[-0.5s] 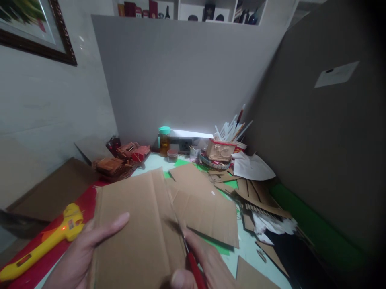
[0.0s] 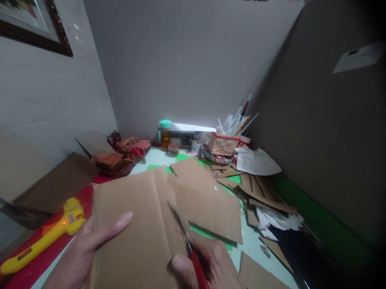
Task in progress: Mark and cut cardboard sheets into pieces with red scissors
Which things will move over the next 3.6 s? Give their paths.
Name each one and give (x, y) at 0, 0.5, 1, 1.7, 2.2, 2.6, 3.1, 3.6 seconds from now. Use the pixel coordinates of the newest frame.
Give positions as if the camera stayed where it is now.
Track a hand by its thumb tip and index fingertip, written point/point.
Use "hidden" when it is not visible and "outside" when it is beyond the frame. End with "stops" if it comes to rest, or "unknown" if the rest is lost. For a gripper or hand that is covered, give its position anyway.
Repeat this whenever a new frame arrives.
rectangular brown cardboard sheet: (138, 235) (141, 236) (144, 240) (149, 245) (167, 244) (154, 234) (145, 239) (135, 223)
red-handled scissors: hidden (195, 252) (196, 252) (218, 233) (225, 225) (217, 226) (221, 229) (199, 240)
left hand: (137, 224)/(130, 200) (143, 224)/(135, 201) (146, 227)/(139, 201) (150, 217)/(147, 204) (168, 234)/(158, 210) (151, 230)/(143, 205) (145, 236)/(149, 205) (132, 213)/(138, 200)

